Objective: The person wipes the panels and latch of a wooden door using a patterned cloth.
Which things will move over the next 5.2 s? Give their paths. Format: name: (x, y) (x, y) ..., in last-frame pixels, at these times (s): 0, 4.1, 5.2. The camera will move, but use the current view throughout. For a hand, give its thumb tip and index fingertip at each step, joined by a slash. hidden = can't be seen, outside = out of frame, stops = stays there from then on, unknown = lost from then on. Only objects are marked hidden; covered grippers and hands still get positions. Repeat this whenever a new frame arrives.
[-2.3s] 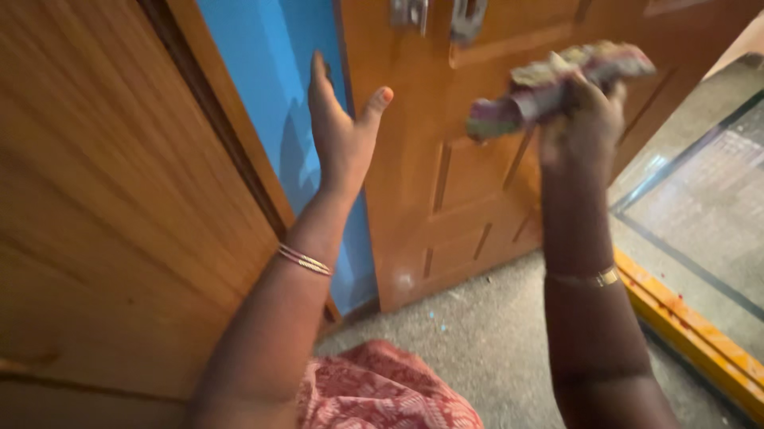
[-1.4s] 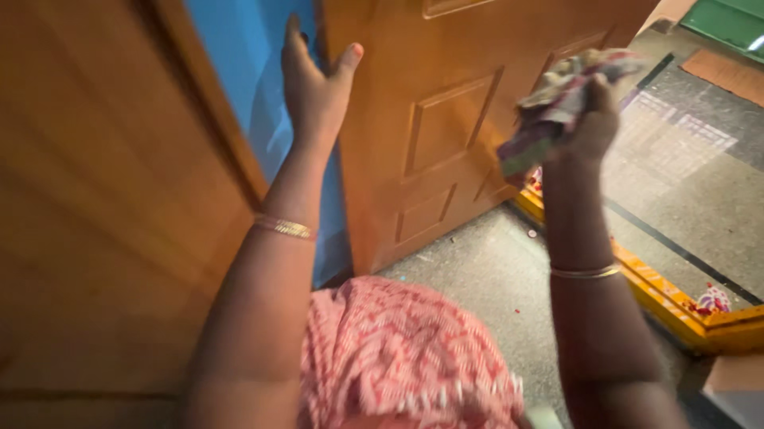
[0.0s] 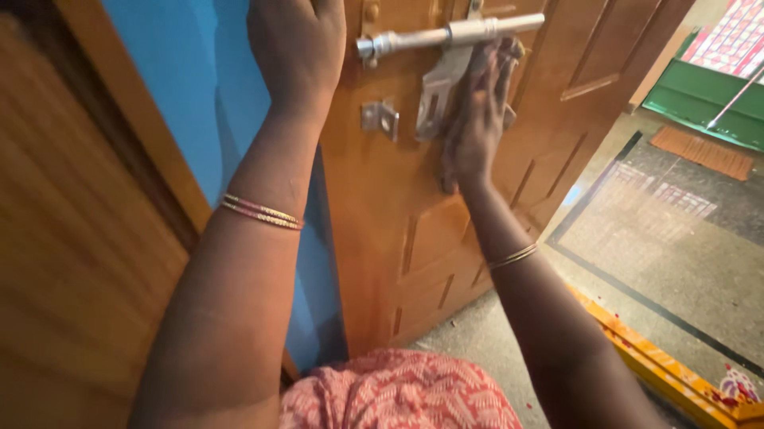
patterned multicolored cloth: (480, 89) (403, 189) (381, 148)
right hand: (484, 95)/(497, 65) (385, 203)/(406, 173) (360, 192)/(375, 153)

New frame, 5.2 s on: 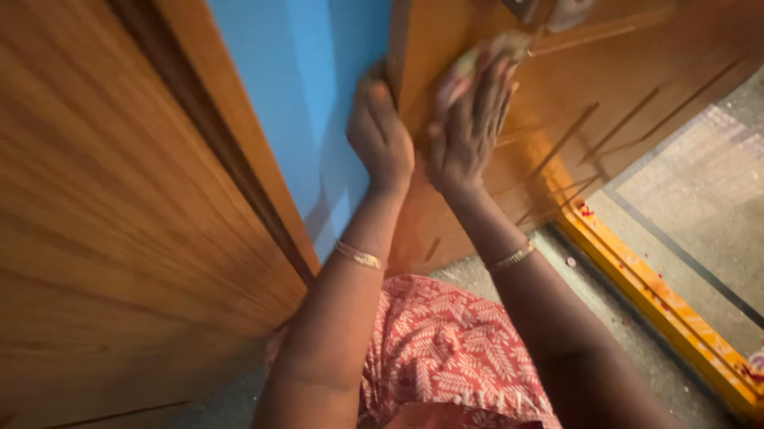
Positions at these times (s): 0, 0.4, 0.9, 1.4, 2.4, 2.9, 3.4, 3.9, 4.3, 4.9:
patterned multicolored cloth: (477, 72) (401, 25) (408, 175) (511, 124) (520, 187) (481, 170) (482, 213) (489, 210) (518, 203) (494, 176)
left hand: (377, 87)/(387, 66) (364, 210)/(360, 188) (402, 211)/(388, 175) (547, 98)/(577, 20) (464, 82)/(457, 46) unknown
right hand: (437, 126)/(469, 76) (392, 83)/(395, 16) (391, 198)/(384, 173) (476, 145)/(501, 111) (519, 173)/(525, 168) (461, 184)/(480, 164) (483, 205)/(502, 202) (491, 202)/(510, 200) (518, 196)/(525, 190) (465, 184)/(505, 162)

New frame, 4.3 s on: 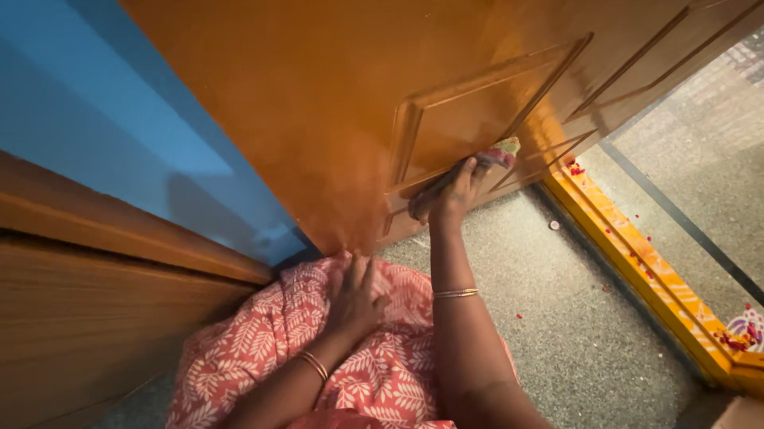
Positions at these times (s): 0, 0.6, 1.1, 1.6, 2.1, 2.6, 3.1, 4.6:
patterned multicolored cloth: (475, 169) (426, 146) (473, 125) (517, 110) (444, 112) (548, 91) (592, 32) (190, 80)
left hand: (385, 289)/(373, 252) (374, 265)/(353, 258) (297, 112)/(203, 65) (299, 113)/(215, 69) (302, 119)/(220, 72) (307, 130)/(242, 90) (331, 118)/(259, 82) (301, 61)/(235, 49)
right hand: (472, 162)/(485, 153) (392, 156)/(437, 128) (432, 147)/(450, 135) (488, 118)/(524, 108) (409, 134)/(436, 103) (519, 101)/(549, 87) (585, 2)/outside (207, 83)/(162, 26)

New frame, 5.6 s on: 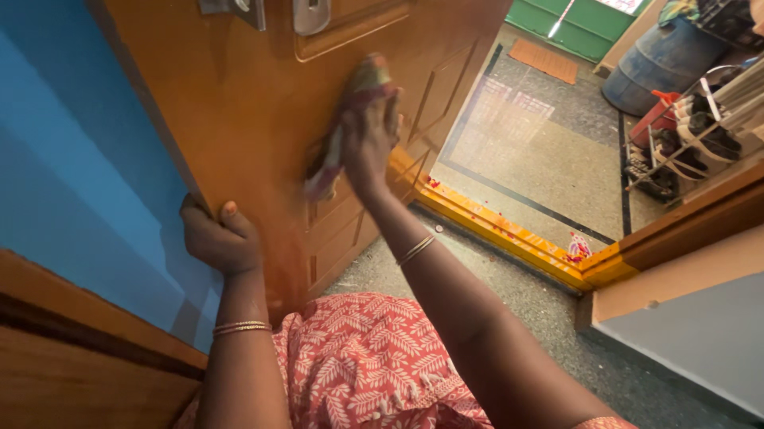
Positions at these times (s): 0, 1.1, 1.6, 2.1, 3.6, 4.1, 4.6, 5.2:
patterned multicolored cloth: (352, 119) (340, 178) (344, 213) (312, 219) (375, 172) (338, 191) (357, 195) (319, 218)
left hand: (231, 202)/(201, 192) (231, 209)/(198, 195) (231, 216)/(196, 197) (230, 217)/(188, 199) (238, 216)/(189, 193) (232, 224)/(180, 206) (225, 224)/(190, 209) (222, 221)/(183, 203)
right hand: (345, 116)/(363, 86) (322, 181)/(331, 169) (335, 220)/(344, 206) (288, 240)/(312, 210) (364, 179)/(364, 174) (321, 207)/(325, 190) (332, 208)/(344, 196) (310, 235)/(315, 220)

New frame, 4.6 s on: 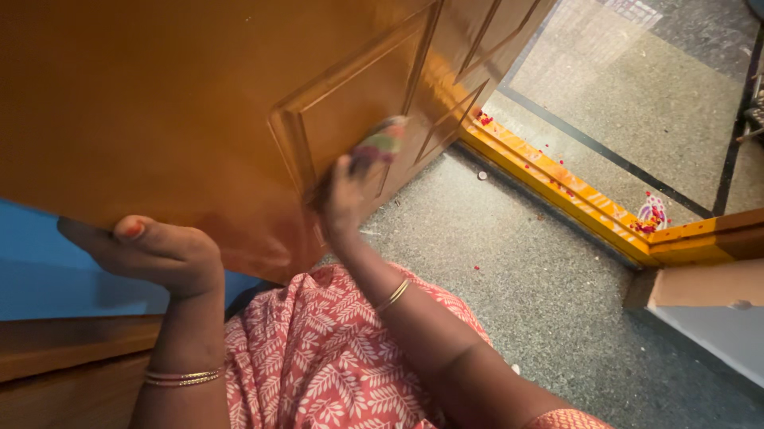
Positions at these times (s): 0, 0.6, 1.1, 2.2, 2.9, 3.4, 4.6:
patterned multicolored cloth: (368, 153) (318, 177) (368, 153) (295, 179) (371, 172) (399, 155) (320, 220)
left hand: (129, 230)/(95, 190) (116, 231)/(73, 185) (109, 236)/(68, 187) (118, 235)/(74, 187) (126, 238)/(72, 187) (122, 237)/(65, 194) (112, 226)/(52, 179)
right hand: (333, 168)/(352, 151) (304, 199)/(314, 178) (360, 152)/(355, 141) (274, 209)/(295, 170) (385, 154)/(369, 144) (405, 140)/(392, 141) (325, 197)/(313, 191)

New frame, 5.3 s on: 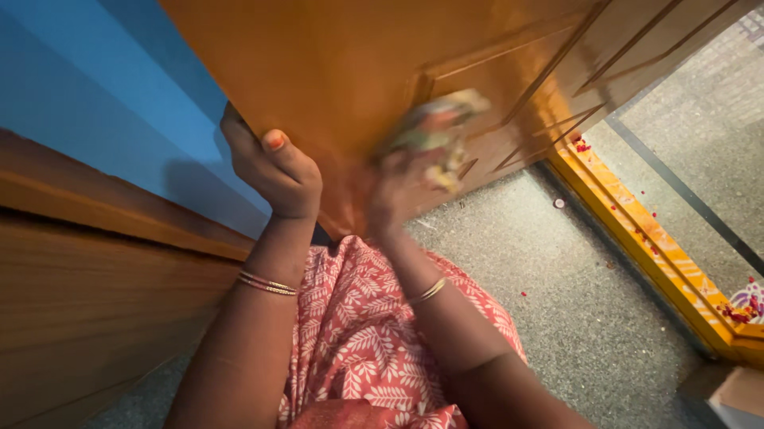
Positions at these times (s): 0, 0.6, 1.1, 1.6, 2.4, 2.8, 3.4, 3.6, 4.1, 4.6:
patterned multicolored cloth: (434, 131) (509, 100) (444, 115) (548, 89) (429, 152) (497, 148) (407, 168) (487, 130) (430, 114) (522, 97)
left hand: (273, 136)/(242, 88) (270, 139)/(242, 92) (278, 143)/(238, 94) (281, 150)/(248, 100) (276, 146)/(236, 96) (277, 145)/(243, 95) (272, 143)/(236, 94) (274, 145)/(247, 98) stops
right hand: (395, 156)/(416, 135) (486, 109)/(513, 96) (397, 135)/(449, 121) (519, 94)/(550, 89) (394, 159)/(424, 150) (493, 136)/(476, 133) (373, 171)/(410, 166) (458, 134)/(478, 125) (392, 132)/(399, 103) (492, 110)/(518, 96)

